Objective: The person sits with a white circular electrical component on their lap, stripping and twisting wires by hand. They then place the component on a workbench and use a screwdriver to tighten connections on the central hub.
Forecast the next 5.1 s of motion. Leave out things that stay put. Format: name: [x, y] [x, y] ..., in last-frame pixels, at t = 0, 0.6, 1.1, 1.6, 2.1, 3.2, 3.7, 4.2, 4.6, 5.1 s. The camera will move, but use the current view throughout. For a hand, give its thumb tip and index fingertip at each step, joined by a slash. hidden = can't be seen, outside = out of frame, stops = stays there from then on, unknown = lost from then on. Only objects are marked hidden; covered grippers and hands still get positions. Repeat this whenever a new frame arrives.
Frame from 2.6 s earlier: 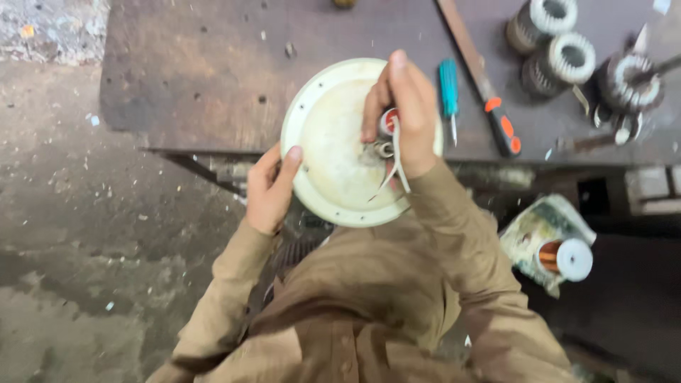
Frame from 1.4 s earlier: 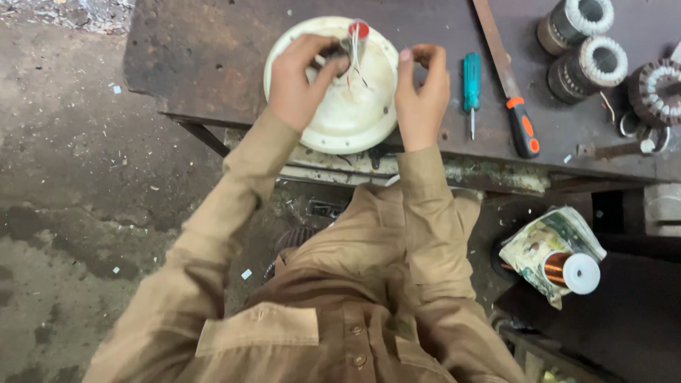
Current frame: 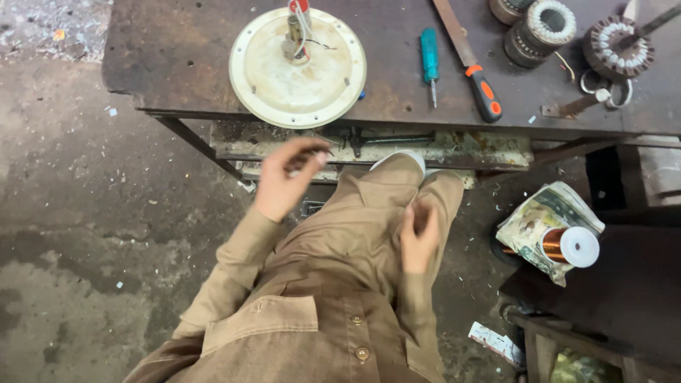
left hand: [323, 158]/[325, 146] [414, 222]/[426, 230] [530, 186]/[531, 189] [520, 159]/[515, 157] [653, 129]/[622, 159] outside outside outside outside outside
right hand: [407, 211]/[419, 202] [448, 238]/[427, 214] [640, 199]/[619, 195] outside outside outside outside outside outside outside/[672, 93]

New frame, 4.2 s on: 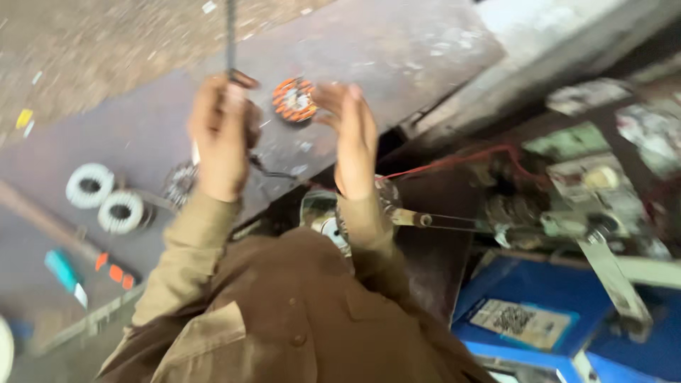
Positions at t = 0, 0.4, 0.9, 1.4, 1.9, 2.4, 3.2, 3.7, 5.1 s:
black and red power cable: [271, 173] [161, 245] [97, 366] outside outside outside outside outside outside
left hand: [237, 98]/[245, 93] [194, 264]/[197, 252] [20, 381]/[46, 352] outside/[39, 375] outside outside outside outside outside
right hand: [364, 100]/[337, 94] [86, 199]/[75, 208] [125, 358]/[125, 355] outside outside outside outside outside outside

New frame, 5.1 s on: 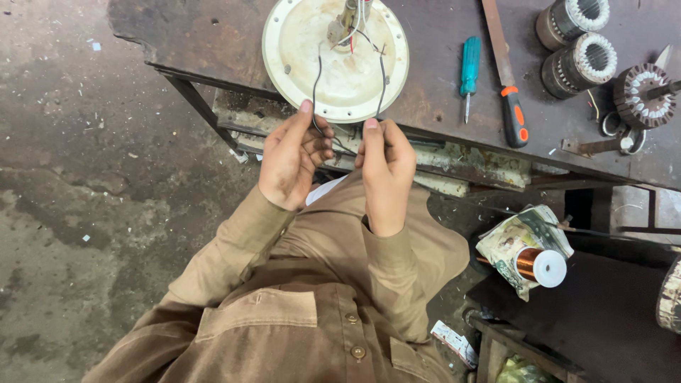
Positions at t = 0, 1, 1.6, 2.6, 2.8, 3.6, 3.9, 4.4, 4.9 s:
white round fan motor with red capacitor: [335, 53] [335, 53] [335, 53] [335, 53] [335, 53] [335, 53] [335, 53] [335, 53] [345, 39]
black and red power cable: [353, 154] [347, 113] [348, 113] [368, 153] [369, 158] [379, 150] [379, 151] [400, 151] [428, 162]
left hand: [302, 106]/[318, 124] [316, 46]/[320, 73] [317, 44]/[320, 71] [320, 96]/[325, 120] [328, 104]/[333, 130] [337, 119]/[349, 119] [353, 125]/[359, 115] [378, 115]/[389, 108] outside
right hand: [369, 123]/[366, 151] [353, 121]/[361, 136] [356, 114]/[365, 131] [390, 109]/[395, 133] [393, 118]/[397, 145] [412, 122]/[393, 148] [409, 125]/[390, 148] [431, 132]/[405, 151] [469, 157]/[434, 169]

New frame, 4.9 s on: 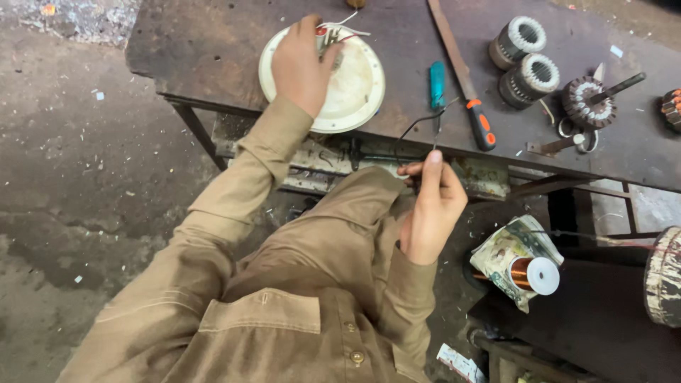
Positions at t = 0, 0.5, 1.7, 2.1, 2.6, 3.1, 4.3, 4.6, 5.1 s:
white round fan motor with red capacitor: [328, 77] [333, 89] [323, 82] stops
black and red power cable: [404, 165] [400, 174] [376, 171] [352, 160] [329, 156] [329, 157] [347, 168] [360, 166] [356, 168]
left hand: [340, 44]/[317, 19] [332, 59]/[343, 25] [282, 33]/[287, 16] [323, 151]/[332, 140] [298, 119]/[313, 122] [299, 116]/[314, 119] [323, 142]/[336, 137] [339, 144]/[353, 140] [332, 141]/[346, 137]
right hand: [437, 157]/[411, 171] [429, 162]/[406, 175] [402, 154]/[382, 169] [358, 141]/[345, 162] [339, 133]/[331, 157] [339, 133]/[332, 156] [355, 150]/[348, 168] [368, 152]/[355, 165] [365, 149]/[351, 167]

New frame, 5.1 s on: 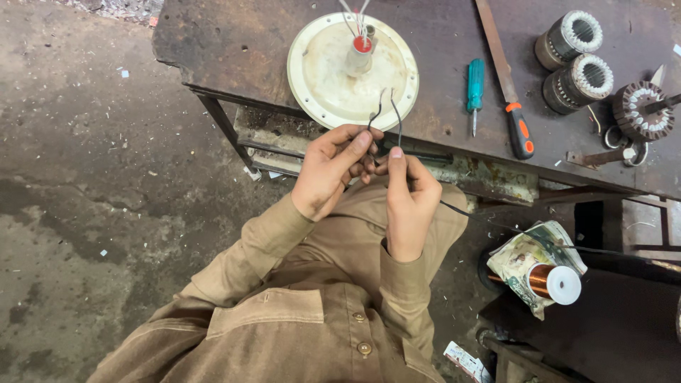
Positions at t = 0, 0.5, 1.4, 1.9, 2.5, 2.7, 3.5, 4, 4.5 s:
black and red power cable: [385, 170] [369, 166] [399, 171] [386, 168] [378, 163] [367, 159] [369, 163] [366, 159] [373, 169]
left hand: [362, 139]/[376, 135] [347, 133]/[355, 129] [362, 69]/[355, 20] [355, 61]/[361, 36] [347, 140]/[350, 127] [348, 140]/[356, 136] [339, 122]/[346, 129] [340, 122]/[347, 128] [349, 148]/[356, 141]
right hand: [397, 151]/[379, 168] [383, 149]/[369, 165] [415, 156]/[398, 173] [402, 149]/[386, 167] [389, 146]/[375, 163] [379, 143]/[368, 156] [387, 138]/[378, 146] [386, 134]/[374, 146] [393, 154]/[378, 159]

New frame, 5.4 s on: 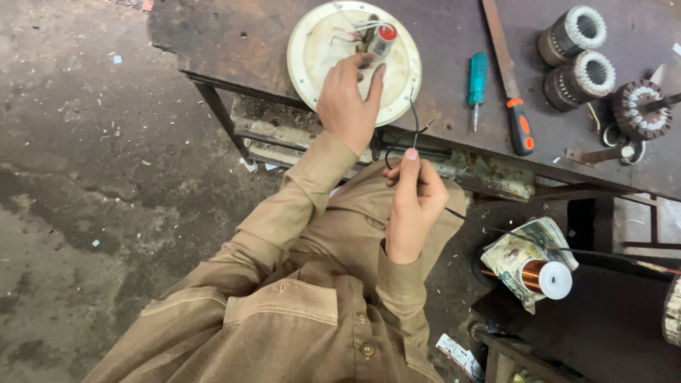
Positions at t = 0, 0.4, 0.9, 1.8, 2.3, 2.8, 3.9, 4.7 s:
black and red power cable: [394, 170] [408, 172] [430, 165] [575, 176] outside outside outside outside
left hand: [386, 70]/[368, 55] [377, 71]/[362, 45] [377, 132]/[387, 110] [564, 91]/[577, 92] unknown
right hand: [413, 153]/[395, 173] [427, 156]/[406, 172] [447, 151]/[423, 165] [548, 225]/[561, 217] outside [679, 104]/outside outside [420, 247]/[400, 234]

